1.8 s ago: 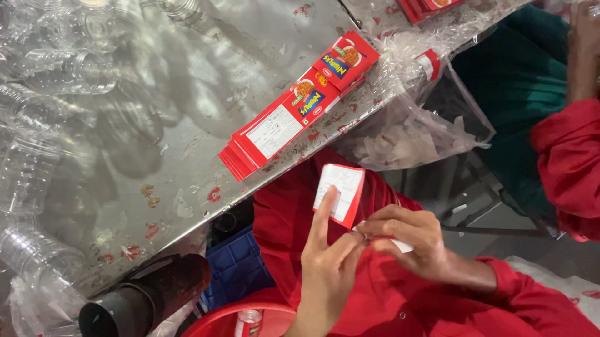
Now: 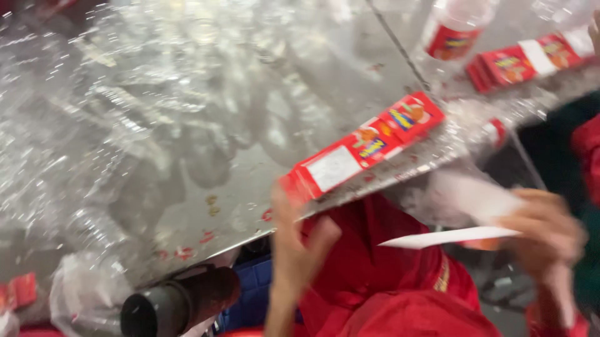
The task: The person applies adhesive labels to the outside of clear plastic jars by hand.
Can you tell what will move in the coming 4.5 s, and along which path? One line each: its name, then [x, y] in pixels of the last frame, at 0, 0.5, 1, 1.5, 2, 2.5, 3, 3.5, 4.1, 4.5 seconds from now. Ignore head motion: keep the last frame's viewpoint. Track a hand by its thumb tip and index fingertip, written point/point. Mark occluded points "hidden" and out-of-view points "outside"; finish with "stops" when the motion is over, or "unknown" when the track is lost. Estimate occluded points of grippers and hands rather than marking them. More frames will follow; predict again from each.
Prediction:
clear plastic jar: hidden hidden [362, 236] [418, 307] [438, 328] [374, 241] [369, 248] [480, 52] [459, 60] [459, 60]
red Nibbles label: [473, 220] [462, 242] [447, 271] [428, 308] [435, 327] [368, 244] [370, 249] [472, 64] [458, 63] [458, 63]
red Nibbles label: hidden hidden hidden hidden hidden hidden [354, 146] [354, 146] [356, 184] [390, 273]
left hand: [328, 233]/[312, 199] [204, 113]/[205, 101] [355, 256]/[350, 255] outside/[392, 318] outside/[389, 315] [370, 280]/[340, 244] [385, 291]/[357, 258] [328, 187]/[326, 172] [343, 241]/[343, 222] [386, 266]/[386, 258]

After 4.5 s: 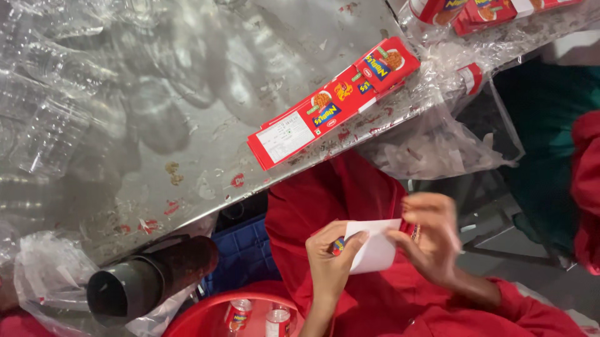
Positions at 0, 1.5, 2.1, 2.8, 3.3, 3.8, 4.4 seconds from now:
clear plastic jar: hidden hidden hidden hidden hidden [370, 242] [395, 314]
red Nibbles label: [367, 245] [347, 187] [343, 212] hidden hidden hidden [411, 315]
left hand: [365, 237]/[364, 230] [369, 239]/[367, 235] [340, 251]/[347, 239] [236, 103]/[215, 82] [241, 14]/outside [337, 234]/[332, 228] [371, 327]/[368, 300]
right hand: [395, 232]/[410, 215] [377, 232]/[378, 222] [498, 81]/[462, 98] unknown

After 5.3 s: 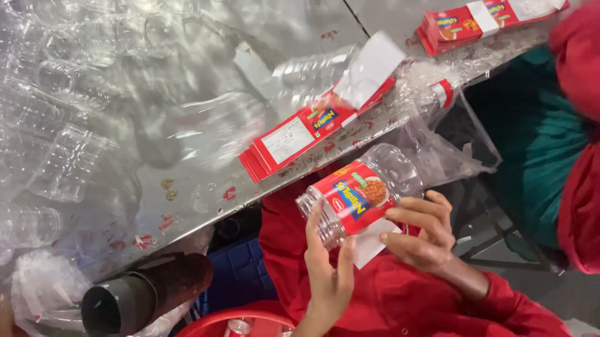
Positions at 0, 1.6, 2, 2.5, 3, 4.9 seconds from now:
clear plastic jar: [361, 195] [404, 8] stops
red Nibbles label: [354, 198] [401, 24] [404, 15] stops
red Nibbles label: [314, 122] [286, 143] [363, 214] [383, 210] [354, 218] [350, 207]
white backing paper strip: hidden hidden hidden hidden [433, 219] [462, 167]
left hand: [349, 238]/[319, 203] [277, 187]/[279, 185] [353, 253]/[349, 254] [371, 245]/[366, 237] [358, 251]/[357, 241] [356, 234]/[352, 229]
right hand: [380, 239]/[395, 227] [382, 49]/outside [391, 198]/[388, 166] [384, 231]/[391, 226] [430, 200]/[424, 206] [481, 131]/[456, 142]

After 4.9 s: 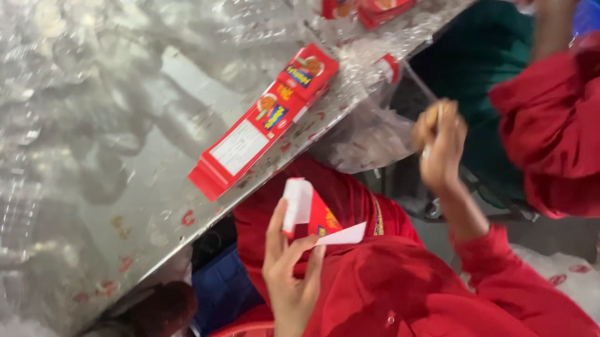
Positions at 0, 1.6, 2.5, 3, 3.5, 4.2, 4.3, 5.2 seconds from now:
clear plastic jar: hidden hidden [370, 292] [376, 300] [384, 305] [328, 206] [332, 209] outside
red Nibbles label: [317, 217] hidden [392, 294] [386, 324] [396, 314] [322, 213] [325, 214] outside
left hand: [327, 244]/[322, 240] [61, 204]/[71, 168] [351, 319]/[341, 294] [366, 323]/[355, 289] [356, 336]/[359, 311] [327, 258]/[294, 230] [321, 263]/[295, 228] [268, 144]/[248, 122]

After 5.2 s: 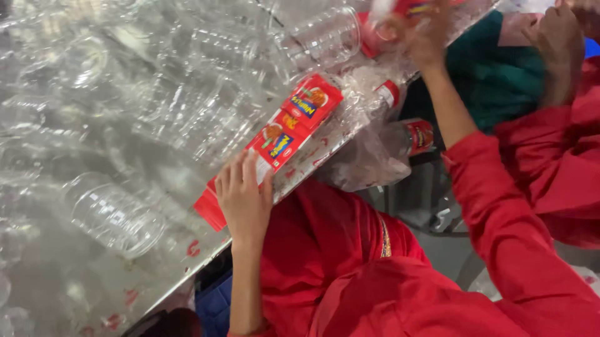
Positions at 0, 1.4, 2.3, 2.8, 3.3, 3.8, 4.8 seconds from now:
red Nibbles label: [279, 140] [249, 165] [341, 221] [353, 214] [292, 278] [318, 228] [338, 244]
white backing paper strip: hidden hidden hidden hidden [362, 216] [377, 256] hidden
left hand: [269, 169]/[250, 149] [201, 217]/[191, 211] [335, 259]/[328, 253] [350, 279]/[349, 273] [267, 329]/[256, 311] [344, 276]/[337, 271] [346, 270]/[342, 268]
right hand: [399, 18]/[420, 1] [454, 21]/outside [375, 261]/[375, 252] [348, 256]/[350, 260] [345, 226]/[340, 214] [356, 268]/[353, 254] [425, 136]/[413, 159]

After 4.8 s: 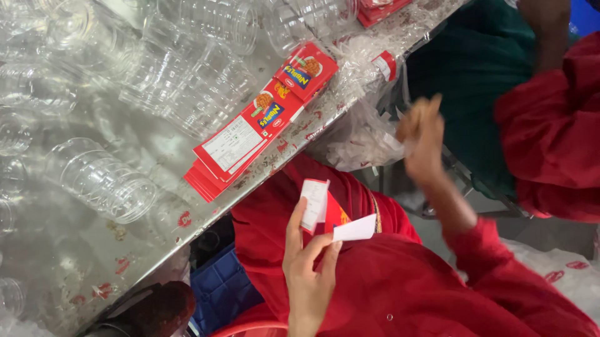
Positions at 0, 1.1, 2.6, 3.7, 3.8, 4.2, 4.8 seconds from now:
clear plastic jar: [101, 181] [101, 181] [341, 278] [283, 237] [277, 251] outside outside
red Nibbles label: [330, 213] [349, 261] [367, 283] [295, 220] [293, 232] [448, 5] outside
red Nibbles label: hidden hidden [262, 124] [262, 124] [262, 124] [262, 124] [228, 144]
left hand: [338, 239]/[334, 237] [356, 261]/[349, 247] [352, 312]/[344, 295] [318, 249]/[292, 220] [331, 247]/[313, 235] [282, 174]/[256, 151] [206, 186]/[203, 183]
right hand: [418, 109]/[405, 133] [384, 242]/[368, 220] [387, 259]/[382, 217] [339, 225]/[343, 210] [340, 227]/[351, 167] [408, 40]/outside [405, 39]/[454, 6]

